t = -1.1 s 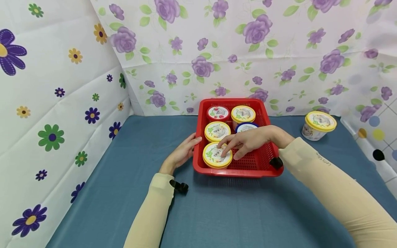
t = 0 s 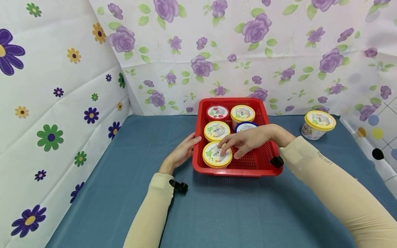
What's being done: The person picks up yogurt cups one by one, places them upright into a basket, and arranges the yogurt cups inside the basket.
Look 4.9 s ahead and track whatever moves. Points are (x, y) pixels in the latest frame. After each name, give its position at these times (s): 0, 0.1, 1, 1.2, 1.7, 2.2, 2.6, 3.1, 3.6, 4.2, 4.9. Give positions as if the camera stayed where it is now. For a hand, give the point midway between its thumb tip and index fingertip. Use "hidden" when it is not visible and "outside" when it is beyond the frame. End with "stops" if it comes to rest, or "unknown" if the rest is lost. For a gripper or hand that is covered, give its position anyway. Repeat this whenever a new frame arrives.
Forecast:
right hand: (224, 155) (225, 155) (225, 154) (226, 153) (227, 151) (232, 141) (241, 132) (259, 124) (274, 116) (298, 108) (309, 112)

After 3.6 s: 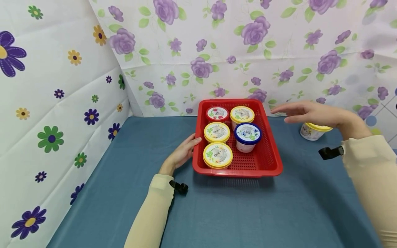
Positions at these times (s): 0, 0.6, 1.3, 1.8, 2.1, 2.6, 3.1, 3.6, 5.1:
right hand: (273, 117) (296, 109) (308, 112) (309, 117) (310, 120) (312, 121) (309, 123) (308, 123) (305, 125)

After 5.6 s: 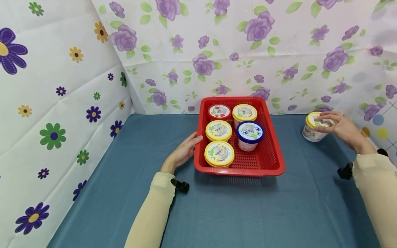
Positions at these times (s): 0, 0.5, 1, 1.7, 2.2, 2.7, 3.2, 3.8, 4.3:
white yogurt cup with yellow lid: (318, 126) (316, 123) (302, 113) (283, 108) (268, 115) (258, 125) (251, 135) (249, 146) (251, 149)
right hand: (308, 123) (308, 120) (296, 111) (279, 105) (265, 111) (258, 123) (250, 134) (244, 145) (243, 147)

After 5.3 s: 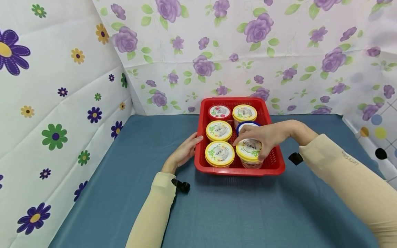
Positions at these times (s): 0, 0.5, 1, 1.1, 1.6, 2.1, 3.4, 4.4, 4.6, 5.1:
right hand: (243, 152) (243, 156) (242, 160) (242, 160) (245, 157) stops

